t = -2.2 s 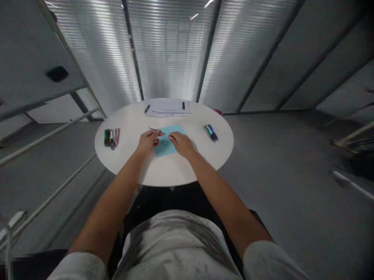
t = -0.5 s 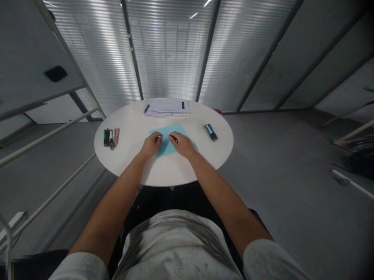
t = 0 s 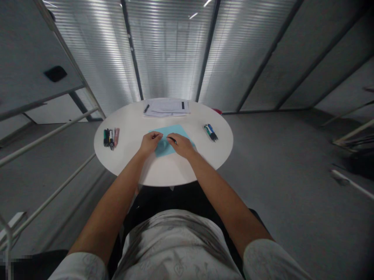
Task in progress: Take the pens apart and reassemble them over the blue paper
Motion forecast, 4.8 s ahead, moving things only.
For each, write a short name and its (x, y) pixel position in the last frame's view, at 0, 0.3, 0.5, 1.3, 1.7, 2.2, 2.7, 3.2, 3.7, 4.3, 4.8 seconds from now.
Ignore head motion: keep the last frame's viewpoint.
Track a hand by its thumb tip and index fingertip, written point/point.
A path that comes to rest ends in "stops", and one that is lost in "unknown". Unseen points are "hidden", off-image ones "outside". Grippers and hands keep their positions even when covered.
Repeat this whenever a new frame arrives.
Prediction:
left hand: (163, 136)/(162, 137) (163, 136)/(164, 135) (164, 137)/(165, 136) (165, 138)/(166, 137) (166, 139)/(166, 136) (166, 140)/(165, 140) (166, 139)/(165, 138) (166, 140)/(165, 140) (167, 141)/(165, 142) (167, 142)/(165, 141) (159, 143)/(158, 132)

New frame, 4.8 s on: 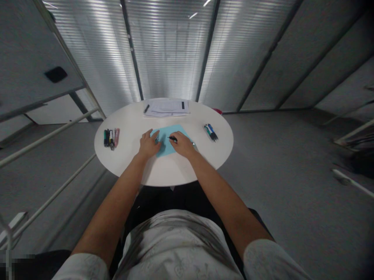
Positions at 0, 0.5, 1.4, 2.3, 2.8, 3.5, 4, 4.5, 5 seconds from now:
left hand: (159, 143)/(158, 132) (156, 142)/(158, 137) (159, 135)/(158, 133) (166, 139)/(165, 138) (167, 141)/(166, 141) (168, 142)/(166, 142) (168, 143)/(168, 143) (164, 136)/(162, 138) (165, 137)/(164, 138)
right hand: (170, 140)/(169, 139) (171, 140)/(169, 139) (169, 141)/(166, 139) (169, 141)/(166, 140) (170, 143)/(167, 139) (170, 144)/(167, 141) (171, 144)/(168, 142) (181, 141)/(179, 136) (182, 131)/(183, 128)

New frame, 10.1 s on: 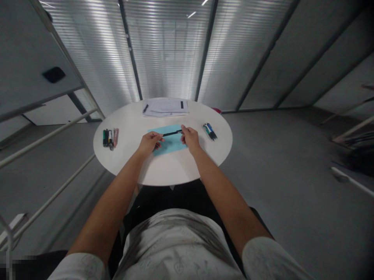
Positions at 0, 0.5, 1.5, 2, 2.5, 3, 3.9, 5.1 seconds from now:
black pen: (172, 133) (171, 133) (172, 133) (175, 131) (188, 129) (190, 129) (185, 130) (189, 131)
left hand: (163, 135)/(160, 137) (163, 134)/(159, 138) (163, 135)/(160, 136) (169, 142)/(165, 140) (165, 140)/(164, 141) (165, 140)/(164, 142) (165, 141)/(164, 142) (165, 143)/(165, 144)
right hand: (182, 125)/(183, 132) (181, 125)/(183, 133) (183, 124)/(184, 132) (189, 121)/(175, 128) (205, 121)/(191, 128) (206, 124)/(195, 128) (181, 125)/(178, 129) (182, 128)/(181, 128)

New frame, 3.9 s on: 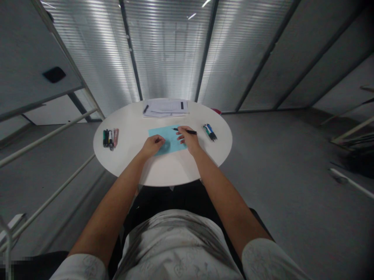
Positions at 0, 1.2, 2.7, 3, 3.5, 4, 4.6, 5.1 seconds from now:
black pen: (185, 131) (189, 132) (187, 125) (188, 125) (191, 127) (189, 129) (195, 129) (201, 131)
right hand: (181, 126)/(178, 130) (183, 129)/(181, 129) (197, 119)/(186, 122) (189, 122)/(187, 121) (190, 126)/(189, 122) (194, 137)/(189, 128) (198, 137)/(196, 134) (202, 135)/(199, 133)

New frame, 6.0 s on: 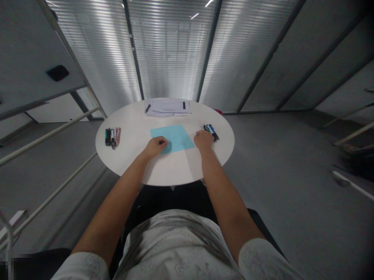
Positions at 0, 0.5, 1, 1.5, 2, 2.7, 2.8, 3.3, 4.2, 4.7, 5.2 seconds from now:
pink pen: (119, 136) (119, 136) (119, 136) (119, 136) (121, 134) (125, 133) (126, 133) (131, 132) (169, 134) stops
left hand: (167, 143)/(167, 145) (166, 141)/(166, 142) (143, 137)/(137, 134) (139, 138)/(132, 134) (138, 138)/(133, 135) (139, 140)/(135, 138) (139, 139)/(135, 137) (140, 140)/(134, 137) (155, 131)/(155, 132) (156, 132)/(157, 134) (157, 131)/(157, 135)
right hand: (199, 136)/(197, 134) (185, 139)/(180, 139) (185, 139)/(180, 140) (185, 139)/(180, 140) (184, 139)/(180, 140) (185, 139)/(180, 140) (185, 139)/(180, 140) (184, 139)/(180, 140) (184, 137)/(180, 136) (183, 131)/(179, 132) (182, 129)/(181, 131)

